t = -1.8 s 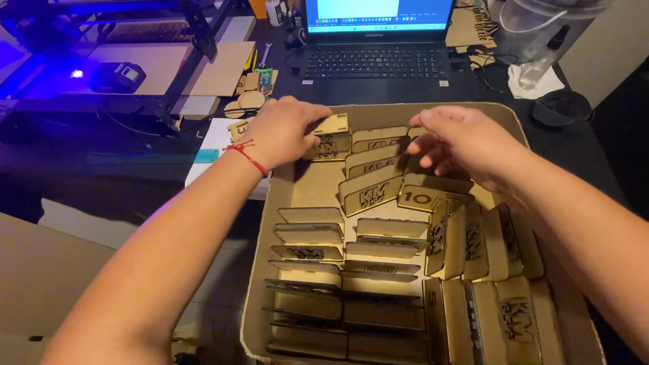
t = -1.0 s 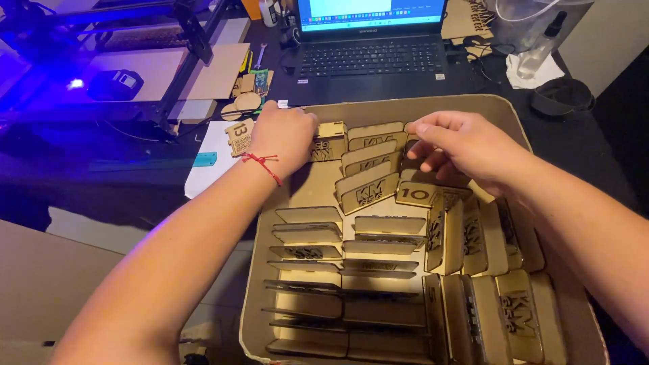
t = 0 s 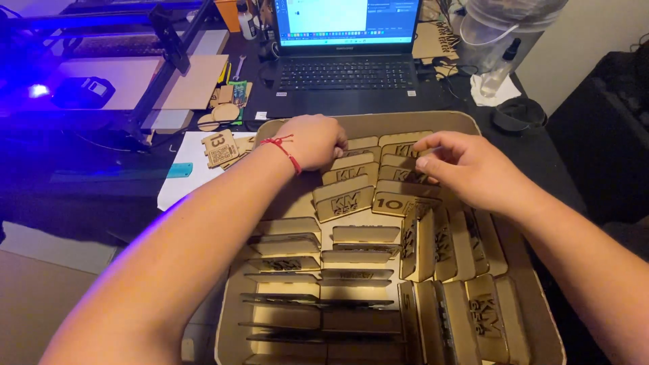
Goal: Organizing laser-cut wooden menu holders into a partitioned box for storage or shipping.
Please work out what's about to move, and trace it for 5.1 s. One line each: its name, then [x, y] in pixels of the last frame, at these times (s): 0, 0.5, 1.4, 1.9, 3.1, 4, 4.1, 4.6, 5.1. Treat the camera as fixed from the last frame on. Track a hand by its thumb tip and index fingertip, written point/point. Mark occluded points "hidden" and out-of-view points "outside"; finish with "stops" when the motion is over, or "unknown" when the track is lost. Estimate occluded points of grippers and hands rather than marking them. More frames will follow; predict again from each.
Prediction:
wooden KM 656 menu holder: [360, 147] [359, 147] [402, 159] [404, 143] [357, 116] [306, 160] [307, 163] [295, 136] [255, 139]
wooden KM 656 menu holder: [404, 145] [404, 145] [404, 145] [404, 145] [404, 145] [432, 138] [435, 140] [451, 147] [458, 147]
left hand: [341, 152]/[338, 154] [346, 147]/[338, 144] [360, 126]/[386, 140] [362, 148]/[367, 140] [348, 114]/[344, 118] [291, 168]/[289, 154] [289, 169]/[286, 156] [280, 160]/[279, 136] [225, 145]/[258, 125]
right hand: [423, 165]/[414, 152] [414, 173]/[409, 156] [446, 147]/[457, 184] [449, 193]/[443, 164] [444, 169]/[437, 146] [437, 165]/[448, 118] [441, 166]/[452, 119] [457, 175]/[474, 127] [461, 177]/[483, 123]

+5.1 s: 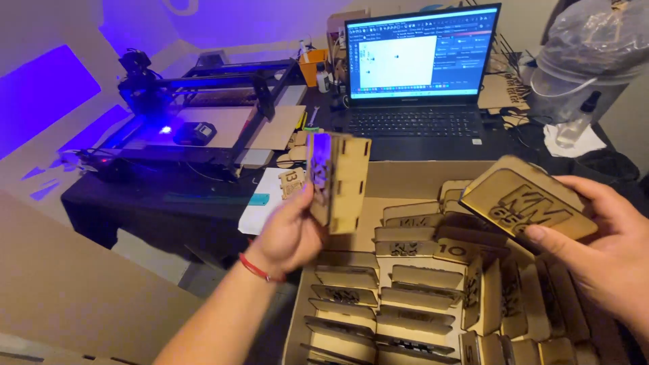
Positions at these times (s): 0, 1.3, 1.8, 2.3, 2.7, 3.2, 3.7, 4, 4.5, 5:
wooden KM 656 menu holder: [337, 184] [418, 195] [418, 195] [418, 195] [418, 195] [418, 195] [418, 195] hidden hidden hidden
wooden KM 656 menu holder: [525, 204] [444, 202] [449, 199] [466, 196] [466, 166] [423, 174] [433, 186] [436, 187] [432, 191] [444, 190]
left hand: [313, 187]/[340, 173] [357, 190]/[359, 179] [379, 185]/[386, 183] [382, 186]/[382, 190] [410, 177]/[411, 154] [417, 180]/[425, 149] [423, 194]/[430, 172] [421, 194]/[423, 179] [416, 193]/[414, 188] [432, 174]/[427, 176]
right hand: [532, 232]/[555, 181] [430, 199]/[436, 187] [438, 198]/[450, 186] [481, 197]/[484, 193] [498, 170]/[498, 168] [472, 187]/[472, 176] [473, 190]/[472, 184] [472, 193]/[470, 186] [473, 192]/[471, 186] [484, 213]/[479, 208]

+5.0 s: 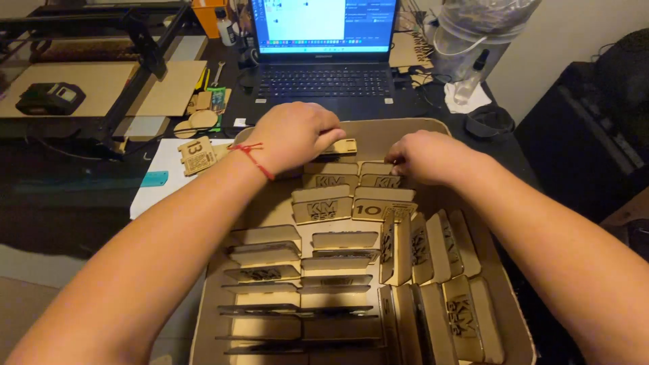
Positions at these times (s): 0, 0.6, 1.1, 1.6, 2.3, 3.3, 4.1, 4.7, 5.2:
wooden KM 656 menu holder: [386, 176] [415, 145] [409, 173] [408, 207] [396, 177] [394, 186] [383, 168] [398, 112] [382, 112]
left hand: [341, 132]/[337, 135] [377, 157]/[370, 128] [395, 197]/[384, 166] [371, 228]/[380, 231] [382, 222]/[374, 179] [392, 240]/[378, 186] [369, 214]/[349, 160] [389, 144]/[387, 69] [356, 126]/[337, 67]
right hand: [394, 169]/[389, 165] [432, 144]/[422, 149] [423, 167]/[414, 157] [456, 217]/[413, 176] [460, 218]/[463, 173] [454, 212]/[452, 170] [451, 209]/[428, 169] [437, 143]/[463, 69] [389, 138]/[393, 128]

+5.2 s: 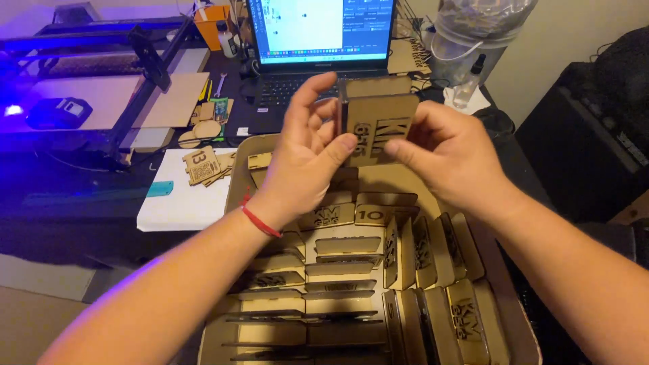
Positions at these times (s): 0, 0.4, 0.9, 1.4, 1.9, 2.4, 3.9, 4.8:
wooden KM 656 menu holder: [377, 122] [391, 159] [382, 162] stops
wooden KM 656 menu holder: hidden [330, 183] [332, 183] [341, 155] [357, 151] [357, 162] [376, 194] [387, 257]
left hand: [353, 136]/[333, 80] [304, 181]/[303, 182] [309, 185]/[306, 188] [312, 150]/[316, 147] [319, 141]/[330, 137] [318, 136]/[331, 134] [305, 171]/[316, 143] [315, 244]/[321, 248]
right hand: [386, 146]/[390, 136] [415, 161]/[408, 155] [396, 158]/[394, 158] [391, 141]/[389, 133] [381, 169]/[374, 161] [374, 191]/[375, 184] [403, 221]/[416, 186] [438, 297]/[424, 302]

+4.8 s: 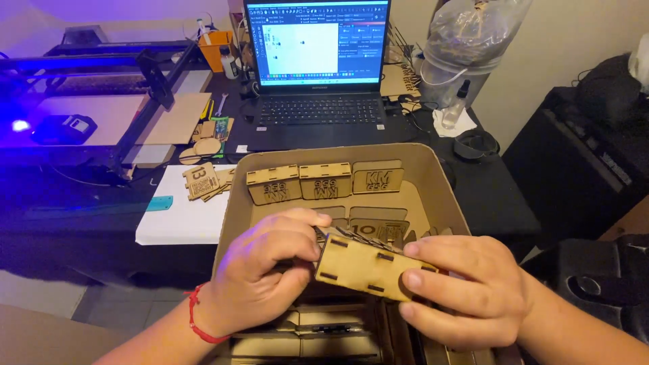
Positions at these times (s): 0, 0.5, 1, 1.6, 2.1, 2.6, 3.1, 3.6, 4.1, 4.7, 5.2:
wooden KM 656 menu holder: [373, 266] [393, 133] [379, 164] [370, 179] stops
wooden menu holder with 10 and QR code: [377, 227] [377, 227] [377, 227] [377, 227] [377, 227] [377, 227] [377, 227] [376, 227] [385, 193] [381, 206] [387, 186]
left hand: [308, 254]/[313, 256] [311, 174]/[305, 120] [270, 234]/[275, 212] [266, 237]/[271, 216] [301, 232]/[303, 211] [329, 206]/[326, 197] [352, 175]/[349, 171] [343, 214]/[341, 207] [346, 226]/[350, 158] [342, 243]/[346, 170] [295, 188]/[304, 171]
right hand: [419, 303]/[408, 307] [416, 152]/[396, 90] [398, 161]/[389, 152] [387, 177]/[388, 173] [387, 179]/[387, 161] [385, 184]/[396, 168] [394, 179]/[404, 166] [395, 225]/[391, 221] [402, 171]/[403, 184] [400, 182]/[401, 199] [410, 189]/[414, 191]

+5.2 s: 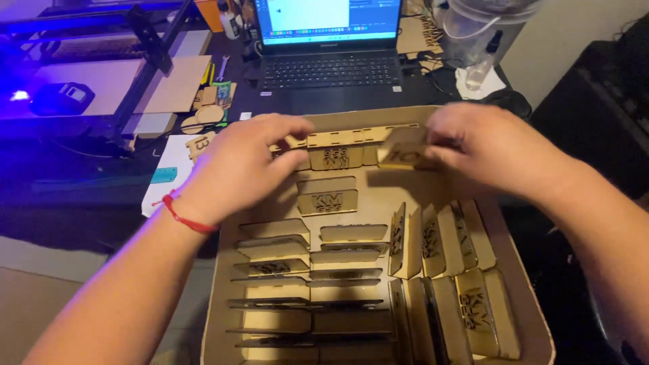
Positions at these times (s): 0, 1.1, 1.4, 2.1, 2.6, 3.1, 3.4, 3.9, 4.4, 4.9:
wooden menu holder with 10 and QR code: [411, 151] [421, 196] stops
wooden KM 656 menu holder: [328, 197] [316, 174] [336, 206] [358, 220] [364, 222] [363, 227] [363, 228] [364, 226] [369, 282] [441, 116]
left hand: [302, 155]/[313, 135] [289, 191]/[298, 172] [299, 231]/[300, 228] [319, 227]/[317, 191] [322, 243]/[320, 194] [319, 215]/[321, 196] [314, 210]/[321, 209] [313, 203]/[325, 208] [303, 294]/[312, 278] [263, 315]/[271, 291]
right hand: [434, 155]/[438, 157] [439, 198]/[427, 184] [407, 258]/[390, 179] [393, 260]/[376, 204] [396, 258]/[381, 216] [392, 271]/[366, 232] [385, 274]/[364, 233] [388, 272]/[364, 237] [395, 301]/[393, 264] [465, 126]/[464, 86]

